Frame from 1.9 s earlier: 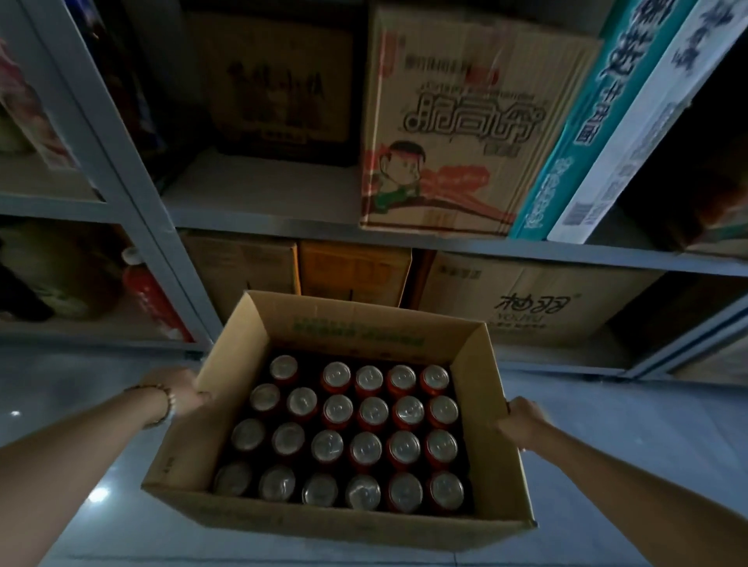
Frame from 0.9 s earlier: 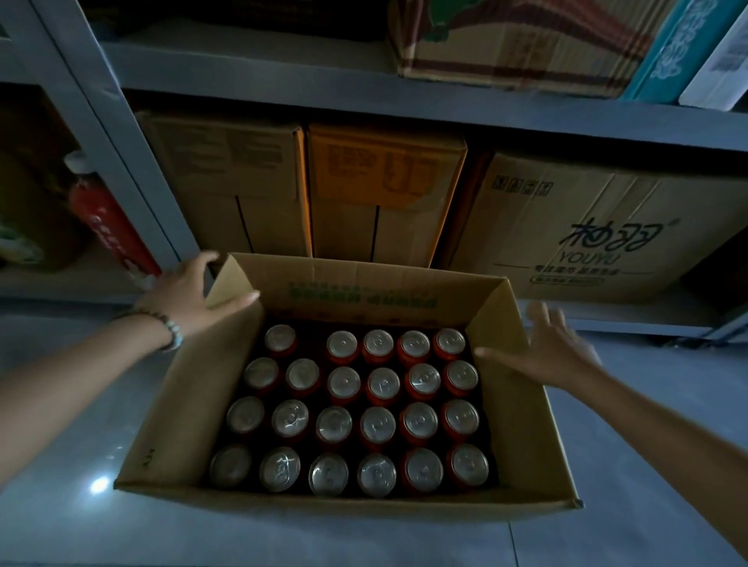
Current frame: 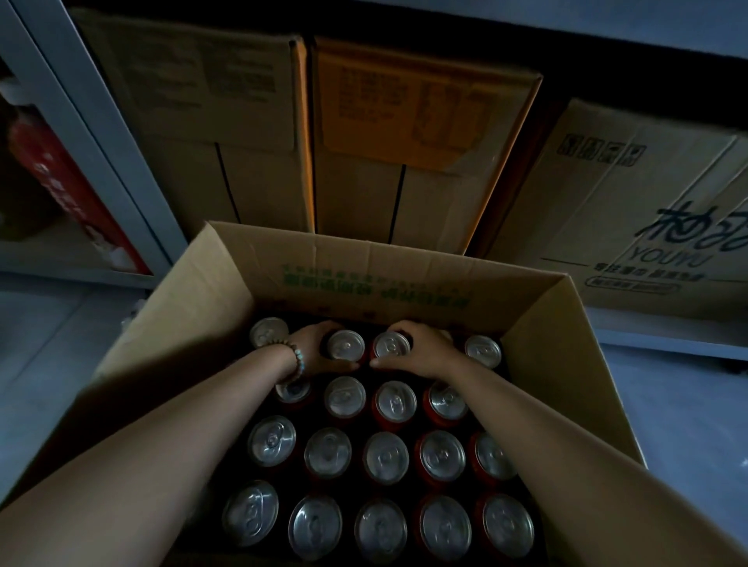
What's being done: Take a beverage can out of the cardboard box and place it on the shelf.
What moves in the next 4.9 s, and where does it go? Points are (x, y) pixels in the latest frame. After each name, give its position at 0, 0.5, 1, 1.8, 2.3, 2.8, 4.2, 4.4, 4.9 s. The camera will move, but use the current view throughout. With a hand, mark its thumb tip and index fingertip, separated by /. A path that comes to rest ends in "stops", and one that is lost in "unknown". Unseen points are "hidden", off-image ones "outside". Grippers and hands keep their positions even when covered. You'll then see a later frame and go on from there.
red beverage can: (390, 350) (394, 343) (515, 126) (437, 317) (443, 187) hidden hidden hidden hidden
red beverage can: (345, 348) (344, 333) (365, 70) (350, 380) stops
left hand: (358, 365)/(344, 324) (363, 353)/(352, 320) (381, 5)/(377, 18) (387, 388)/(362, 337) (451, 224)/(425, 155) unknown
right hand: (369, 361)/(387, 331) (375, 360)/(386, 326) (533, 87)/(525, 62) (419, 306)/(437, 263) (433, 145)/(445, 99) unknown

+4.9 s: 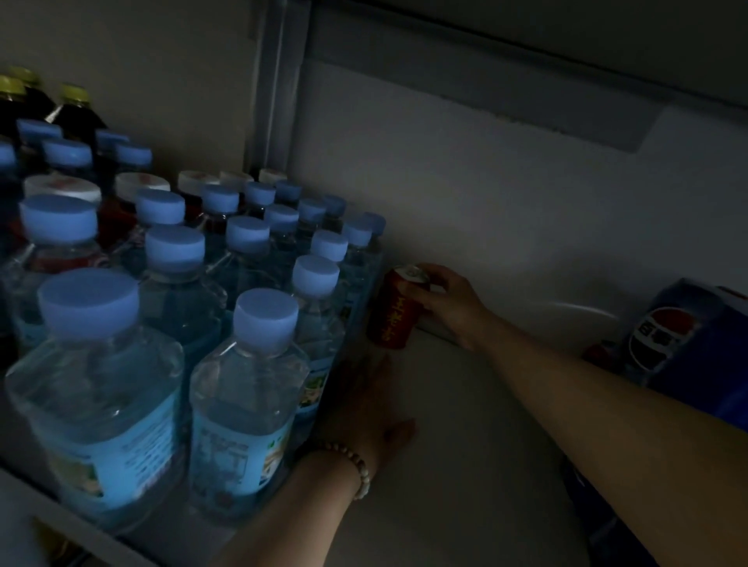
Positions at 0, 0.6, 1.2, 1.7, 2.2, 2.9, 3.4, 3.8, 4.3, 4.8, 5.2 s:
red beverage can: outside outside outside outside outside outside hidden hidden (478, 374) (458, 335) (443, 324)
left hand: (412, 406)/(385, 339) (412, 417)/(388, 364) outside outside outside outside unknown
right hand: (401, 287)/(411, 271) (428, 272)/(449, 260) outside outside outside outside unknown

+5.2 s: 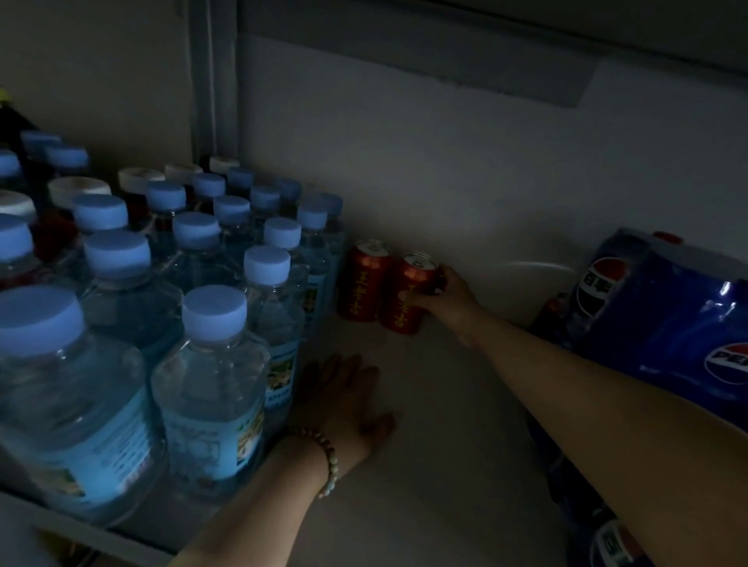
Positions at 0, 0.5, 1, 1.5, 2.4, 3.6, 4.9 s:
red beverage can: outside outside outside outside outside outside (456, 308)
left hand: (395, 404)/(380, 352) (396, 406)/(380, 355) outside outside outside unknown
right hand: (401, 299)/(418, 271) (407, 306)/(438, 280) outside outside outside unknown

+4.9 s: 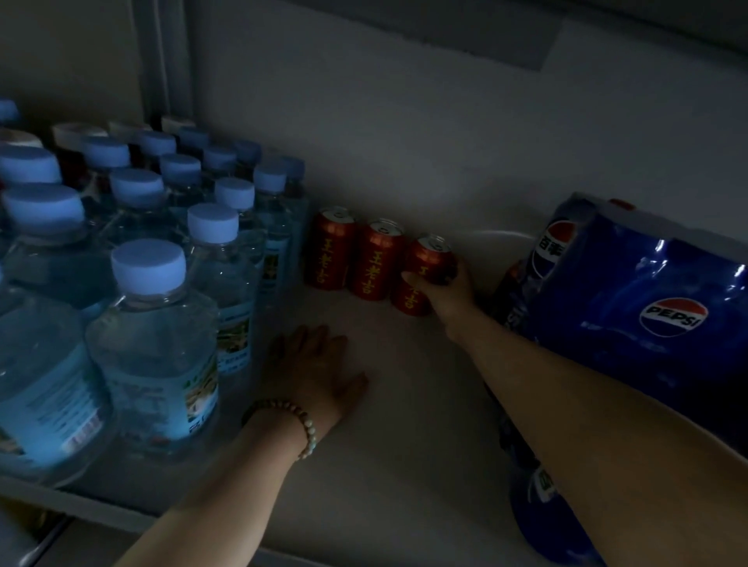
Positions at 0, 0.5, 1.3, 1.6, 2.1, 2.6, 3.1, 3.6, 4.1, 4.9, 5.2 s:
red beverage can: outside outside outside outside outside outside outside (434, 422) (422, 350) (465, 324) (460, 306)
left hand: (369, 365)/(348, 321) (371, 377)/(354, 328) outside outside outside outside unknown
right hand: (403, 278)/(442, 254) (403, 270)/(437, 256) outside outside outside outside unknown

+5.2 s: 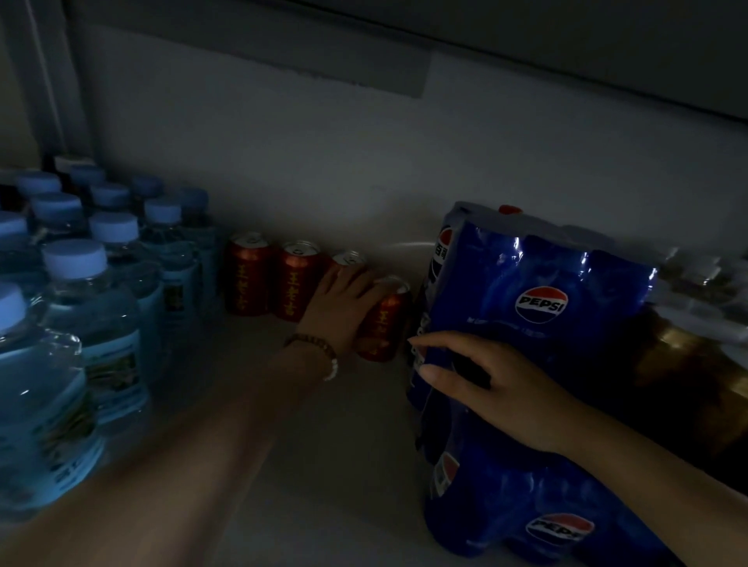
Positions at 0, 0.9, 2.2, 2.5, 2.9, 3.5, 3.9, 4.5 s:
red beverage can: (381, 318) (384, 300) hidden hidden hidden (387, 288) stops
red beverage can: outside outside outside outside outside outside hidden (264, 332)
left hand: (377, 343)/(384, 288) (380, 305)/(388, 249) outside outside outside outside unknown
right hand: (429, 370)/(402, 336) (427, 370)/(402, 341) outside outside outside outside unknown

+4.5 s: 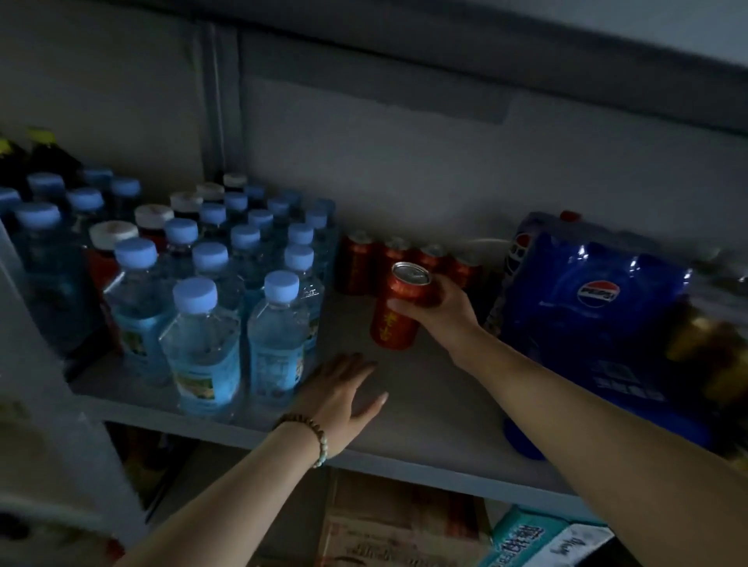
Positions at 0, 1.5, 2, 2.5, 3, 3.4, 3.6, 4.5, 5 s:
red beverage can: (402, 305) (352, 280) stops
red beverage can: outside outside outside outside outside outside outside (437, 328) (397, 296)
left hand: (387, 391)/(378, 354) (382, 395)/(374, 375) outside outside outside outside outside (392, 371)/(366, 346) (392, 382)/(370, 348)
right hand: (387, 303)/(412, 275) (405, 348)/(413, 318) outside outside outside outside outside (425, 324)/(445, 292) (380, 292)/(402, 271)

